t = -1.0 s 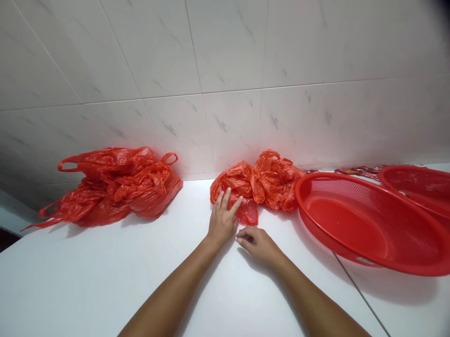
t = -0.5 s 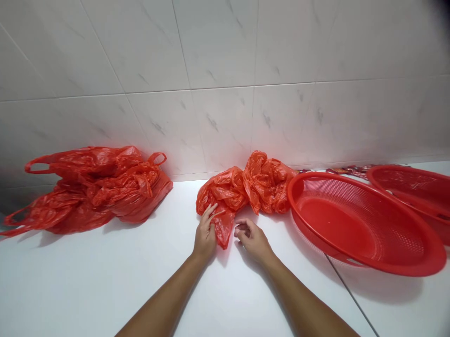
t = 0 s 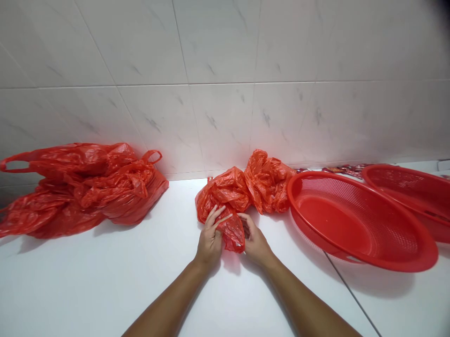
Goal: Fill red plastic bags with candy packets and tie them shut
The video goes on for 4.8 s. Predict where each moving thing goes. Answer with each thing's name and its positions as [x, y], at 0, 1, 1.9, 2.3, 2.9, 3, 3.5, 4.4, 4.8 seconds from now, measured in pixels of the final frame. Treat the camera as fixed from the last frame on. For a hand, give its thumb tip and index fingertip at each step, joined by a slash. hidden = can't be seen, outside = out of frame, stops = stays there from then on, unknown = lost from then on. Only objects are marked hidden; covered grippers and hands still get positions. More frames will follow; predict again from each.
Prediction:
red plastic bag with handles: [231, 227] [230, 231] [233, 236] [232, 231] [234, 217] [239, 210] [219, 222] [234, 226] [232, 218]
crumpled bundle of red plastic bags: [222, 192] [221, 192] [220, 192] [219, 191] [219, 190] [220, 188] [213, 192] [213, 197] [201, 192]
left hand: [221, 225]/[231, 214] [222, 228]/[224, 209] [225, 231]/[227, 211] [220, 230]/[224, 209] [226, 230]/[215, 203] [230, 231]/[213, 201] [214, 218]/[206, 205] [230, 232]/[231, 228] [211, 221]/[208, 207]
right hand: [234, 237]/[234, 217] [236, 233]/[237, 214] [232, 244]/[227, 227] [240, 238]/[228, 229] [255, 221]/[245, 227] [267, 215]/[253, 224] [234, 244]/[225, 232] [246, 232]/[250, 240] [264, 231]/[269, 238]

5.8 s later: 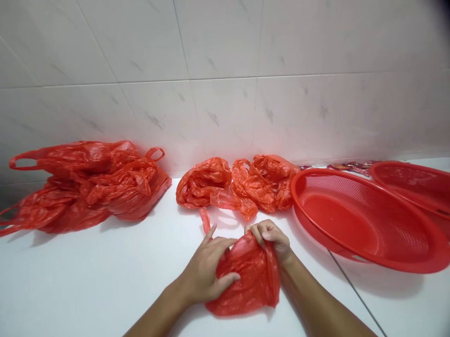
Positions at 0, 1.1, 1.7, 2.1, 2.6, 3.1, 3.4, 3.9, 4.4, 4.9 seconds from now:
red plastic bag with handles: [246, 276] [238, 246] [220, 246] [225, 251] [226, 247] [233, 236] [231, 250] [229, 254] [230, 254] [227, 249]
left hand: [231, 266]/[235, 246] [209, 262]/[224, 259] [193, 248]/[208, 237] [211, 259]/[219, 248] [206, 255]/[216, 245] [234, 263]/[242, 252] [228, 265]/[227, 232] [220, 273]/[225, 235] [225, 255]/[228, 237] [220, 253]/[220, 230]
right hand: [264, 234]/[271, 242] [257, 231]/[254, 229] [240, 236]/[252, 253] [241, 236]/[231, 233] [231, 266]/[234, 232] unknown

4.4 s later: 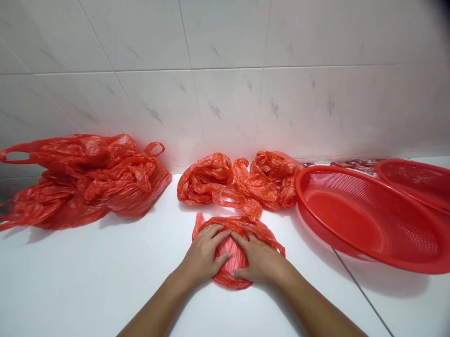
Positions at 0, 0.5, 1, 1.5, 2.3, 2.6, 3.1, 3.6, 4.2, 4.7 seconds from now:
left hand: [228, 252]/[231, 234] [223, 250]/[222, 226] [224, 252]/[225, 226] [224, 250]/[226, 226] [220, 239]/[224, 237] [229, 262]/[232, 237] [223, 260]/[219, 245] [237, 263]/[243, 249] [223, 247]/[214, 258] [222, 249]/[213, 255]
right hand: [236, 277]/[233, 231] [246, 246]/[232, 231] [241, 240]/[231, 236] [247, 238]/[234, 233] [238, 262]/[238, 228] [248, 235]/[237, 227] [246, 247]/[234, 240] [246, 279]/[235, 243] [242, 256]/[234, 237] [244, 239]/[232, 239]

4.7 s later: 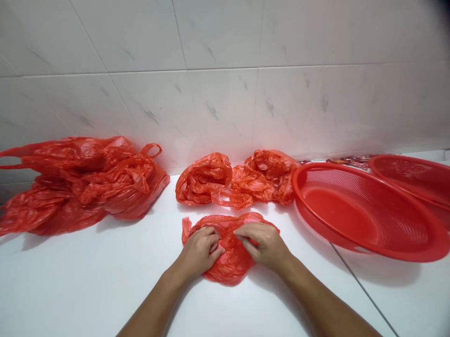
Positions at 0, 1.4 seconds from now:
left hand: [222, 248]/[214, 254] [225, 268]/[231, 235]
right hand: [244, 237]/[232, 238] [241, 256]/[231, 236]

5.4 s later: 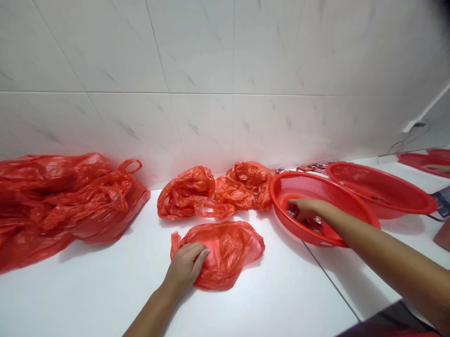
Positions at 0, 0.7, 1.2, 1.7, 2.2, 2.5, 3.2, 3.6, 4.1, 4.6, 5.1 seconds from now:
red plastic bag with handles: [221, 253] [222, 254] [222, 254] [221, 254] [221, 254] [222, 253] [223, 255] [223, 254] [216, 259] [211, 263] [209, 257]
handful of dark red candy packets: [304, 216] [310, 222] [308, 210] [304, 219] [312, 228] [315, 228] [315, 228] [316, 229] [228, 238] [214, 257] [209, 254]
left hand: [206, 249]/[202, 262] [206, 249]/[204, 262] [206, 250]/[204, 262] [206, 249]/[204, 262] [207, 250]/[203, 263] [206, 250]/[204, 263] [207, 250]/[203, 264] [201, 245]/[199, 258] [196, 243]/[192, 233] [189, 243]/[193, 240] [177, 239]/[182, 252]
right hand: [303, 223]/[292, 214] [311, 228]/[307, 220] [310, 217]/[303, 212] [306, 222]/[300, 217] [316, 240]/[306, 232] [318, 235]/[307, 229] [321, 235]/[308, 229] [320, 236]/[311, 234] [224, 244]/[227, 240] [211, 288]/[201, 262] [224, 246]/[210, 236]

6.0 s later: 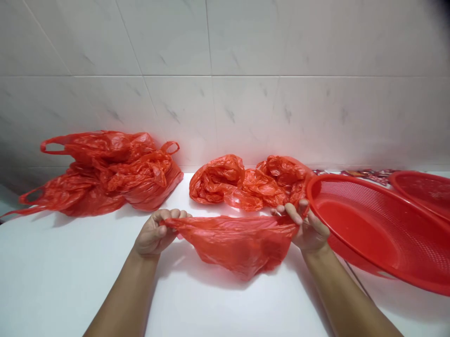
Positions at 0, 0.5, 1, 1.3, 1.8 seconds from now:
red plastic bag with handles: [238, 243] [248, 244] [244, 255] [242, 267] [248, 274]
left hand: [164, 226]/[168, 228] [221, 247]/[228, 221] [232, 232]/[233, 227] [231, 229]/[220, 252] [245, 255]/[241, 255]
right hand: [309, 212]/[297, 207] [279, 219]/[274, 189] [250, 226]/[252, 203] [253, 221]/[246, 205] [225, 258]/[221, 237]

